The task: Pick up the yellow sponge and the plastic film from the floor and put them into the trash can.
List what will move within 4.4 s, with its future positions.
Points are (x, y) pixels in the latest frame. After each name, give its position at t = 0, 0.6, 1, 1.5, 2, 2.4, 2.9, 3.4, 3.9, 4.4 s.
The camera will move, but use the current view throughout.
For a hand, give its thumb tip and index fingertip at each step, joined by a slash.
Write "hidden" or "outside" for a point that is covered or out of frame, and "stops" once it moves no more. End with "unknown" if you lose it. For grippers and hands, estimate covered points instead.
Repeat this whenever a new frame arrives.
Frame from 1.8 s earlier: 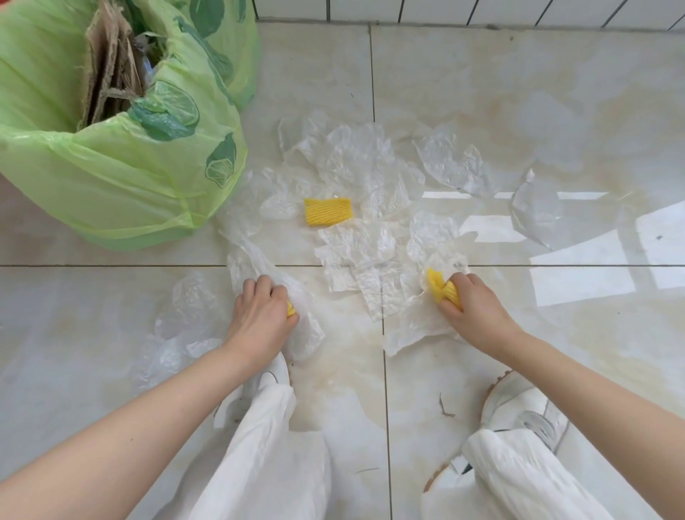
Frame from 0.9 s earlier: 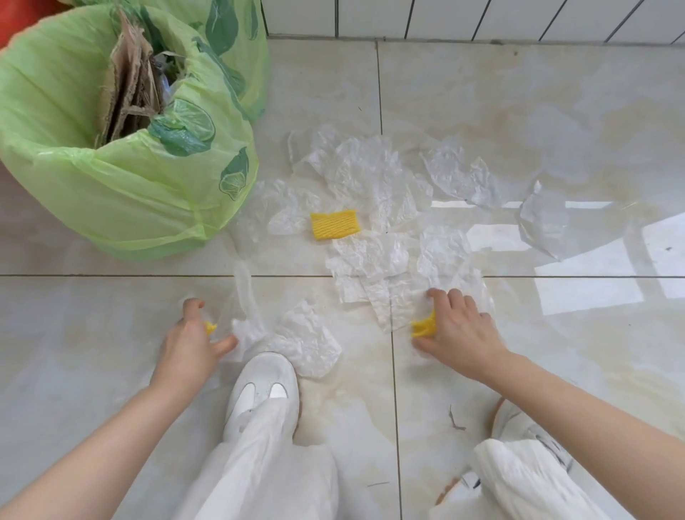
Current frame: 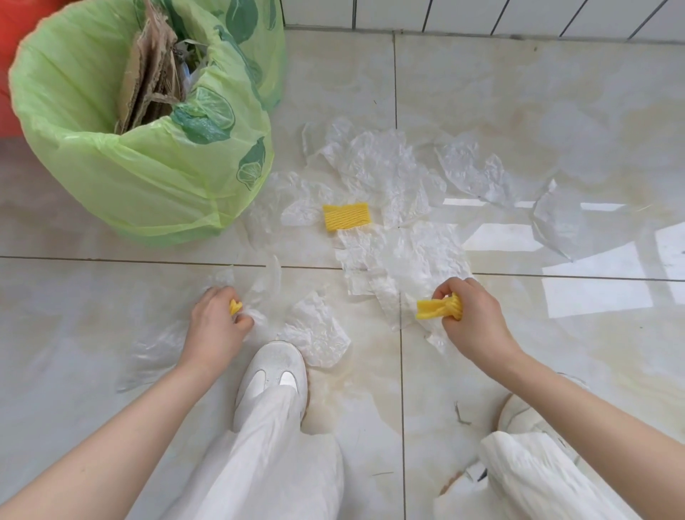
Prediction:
yellow foam net sponge: (234, 307) (333, 310) (320, 286) (303, 255) (243, 138) outside outside outside outside hidden
yellow foam net sponge: (439, 308) (384, 270) (392, 278) (414, 200) (404, 105) outside outside outside outside outside
long translucent plastic film: (305, 327) (346, 319) (346, 324) (321, 250) (281, 138) outside outside outside outside hidden
crumpled whitish plastic film: (369, 261) (367, 259) (404, 283) (393, 258) (392, 176) (336, 8) outside outside outside outside
clear plastic film piece: (171, 343) (190, 315) stops
translucent plastic film sheet: (430, 273) (441, 303) (454, 314) hidden hidden hidden hidden hidden hidden hidden
left hand: (237, 317)/(238, 312) (353, 315)/(330, 296) (333, 329)/(325, 305) (320, 261)/(301, 259) (285, 137)/(283, 123) outside outside outside outside outside/(167, 11)
right hand: (457, 315)/(436, 301) (382, 278)/(389, 226) (399, 276)/(393, 256) (404, 215)/(411, 214) (388, 124)/(395, 123) outside outside outside outside outside

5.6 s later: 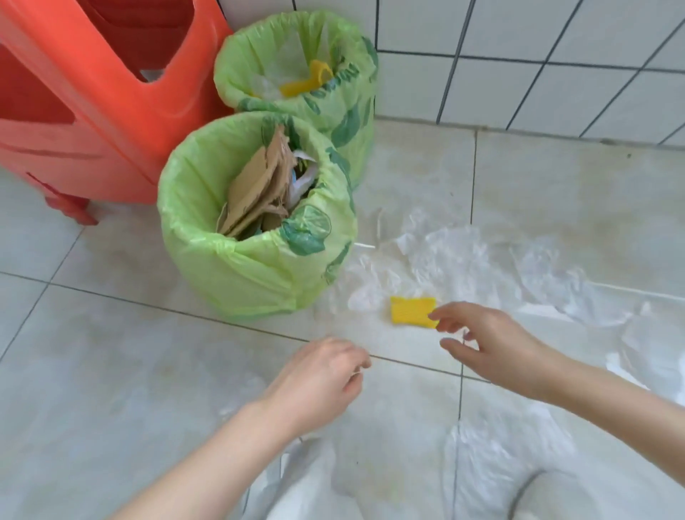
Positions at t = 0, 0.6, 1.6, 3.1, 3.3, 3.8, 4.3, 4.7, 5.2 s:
flat yellow foam net sponge: (413, 311) (413, 311) (413, 311) (430, 342) (427, 316) (455, 281) (402, 286) (363, 290) (319, 294)
clear plastic film piece: (244, 395) (244, 395) (438, 383) (491, 355) (502, 331) (515, 283) (460, 288) (452, 286) (364, 287)
translucent plastic film sheet: (503, 456) (503, 456) (584, 419) (580, 366) (591, 336) (544, 297) (558, 283) (517, 250) (438, 292)
small clear plastic film: (651, 348) (651, 348) (651, 348) (572, 368) (581, 340) hidden hidden hidden hidden
crinkled clear plastic film: (557, 279) (557, 279) (557, 279) (557, 279) (557, 279) (533, 284) (552, 288) (507, 255) hidden
large crumpled clear plastic film: (449, 259) (449, 259) (449, 259) (449, 259) (449, 259) (449, 259) (449, 259) (449, 259) (427, 301)
thin clear plastic film: (362, 284) (362, 284) (362, 284) (362, 284) (362, 284) (362, 284) (362, 284) (355, 288) (348, 292)
left hand: (359, 369)/(368, 364) (275, 391)/(255, 353) (377, 356)/(415, 334) (449, 347)/(448, 350) (455, 320)/(439, 329) (480, 285)/(461, 278) (434, 277)/(438, 247) (420, 283)/(422, 276) (353, 319)/(333, 283)
right hand: (441, 339)/(428, 317) (479, 476)/(507, 409) (616, 412)/(606, 365) (596, 370)/(581, 361) (597, 335)/(580, 324) (533, 296)/(557, 273) (564, 306)/(559, 298) (520, 262)/(523, 273) (452, 322)/(439, 306)

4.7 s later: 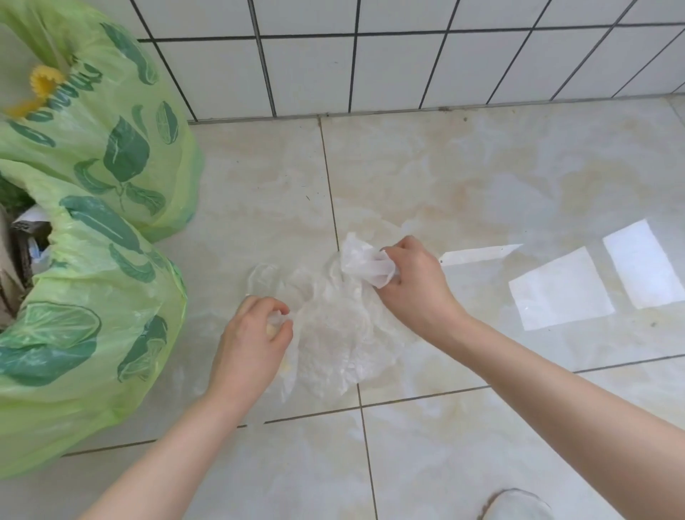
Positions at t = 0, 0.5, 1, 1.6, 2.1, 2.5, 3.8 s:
flat yellow foam net sponge: (228, 343) (173, 365) (207, 366) (255, 346) hidden hidden hidden
clear plastic film piece: (285, 348) (211, 358) (234, 402) (282, 374) (298, 412) (288, 444) outside
translucent plastic film sheet: (366, 263) (308, 326) (319, 348) (398, 274) (379, 306) (364, 341) (134, 68)
large crumpled clear plastic film: (334, 327) (307, 322) (318, 329) (326, 323) (327, 325) (296, 380) outside
thin clear plastic film: (214, 346) (209, 353) (235, 402) (280, 385) (295, 424) (288, 464) outside
left hand: (285, 320)/(284, 311) (226, 382)/(185, 349) (223, 379)/(222, 368) (280, 343)/(265, 342) (331, 364)/(328, 317) (301, 385)/(297, 347) outside
right hand: (378, 269)/(385, 281) (334, 350)/(318, 335) (352, 351)/(328, 342) (402, 290)/(404, 278) (384, 331)/(391, 288) (402, 365)/(386, 334) (169, 109)/(165, 107)

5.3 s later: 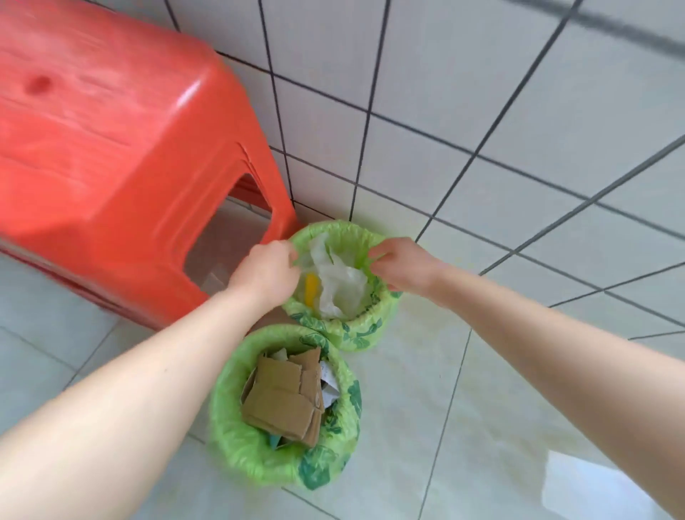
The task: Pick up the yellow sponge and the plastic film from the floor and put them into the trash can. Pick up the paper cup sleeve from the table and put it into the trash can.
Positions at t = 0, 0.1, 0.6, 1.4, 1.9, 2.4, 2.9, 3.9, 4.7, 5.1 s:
left hand: (287, 265)/(295, 257) (269, 265)/(284, 260) unknown

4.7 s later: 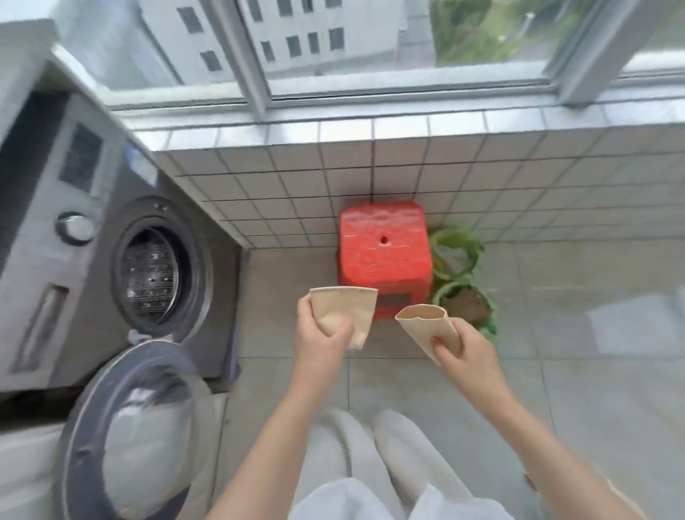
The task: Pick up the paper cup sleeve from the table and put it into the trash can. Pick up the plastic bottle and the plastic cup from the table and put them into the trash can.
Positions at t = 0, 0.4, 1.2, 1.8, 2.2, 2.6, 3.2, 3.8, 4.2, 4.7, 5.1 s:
brown paper cup sleeve: (345, 312) (456, 333) (449, 308) stops
brown paper cup sleeve: (430, 327) (531, 350) (481, 324) (456, 315) stops
left hand: (347, 322)/(330, 297) (476, 343)/(460, 324) (459, 296)/(451, 292) (449, 313)/(450, 313) (463, 317)/(471, 316) (450, 328)/(462, 325) (166, 413)/(166, 408) outside outside outside outside
right hand: (434, 345)/(430, 334) (544, 361)/(545, 358) (492, 319)/(499, 317) (490, 332)/(492, 329) (502, 330)/(499, 325) (494, 327)/(487, 319) (255, 344)/(248, 341) outside outside outside outside

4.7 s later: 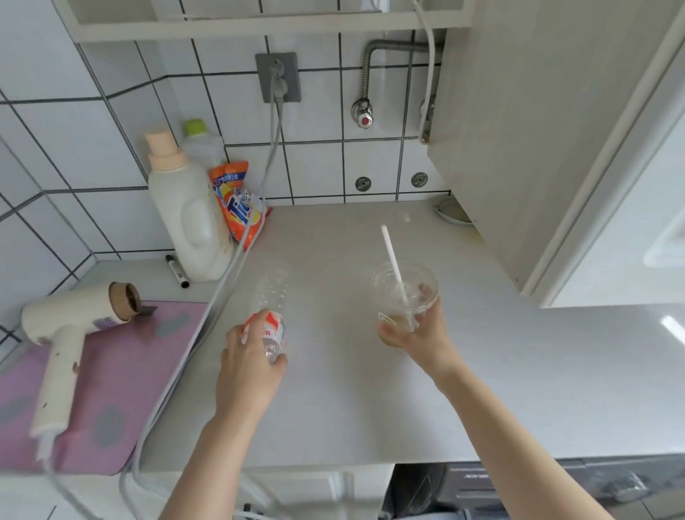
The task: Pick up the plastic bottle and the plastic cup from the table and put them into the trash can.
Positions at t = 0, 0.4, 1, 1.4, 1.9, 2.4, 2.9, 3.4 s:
clear plastic bottle with red label: (268, 316) (285, 335) (388, 441) outside hidden hidden hidden outside
clear plastic cup with straw: (404, 300) (412, 317) outside hidden hidden hidden hidden outside
left hand: (282, 357)/(269, 310) (293, 375)/(268, 329) outside/(367, 462) outside unknown
right hand: (376, 328)/(406, 293) (385, 338)/(410, 301) outside unknown

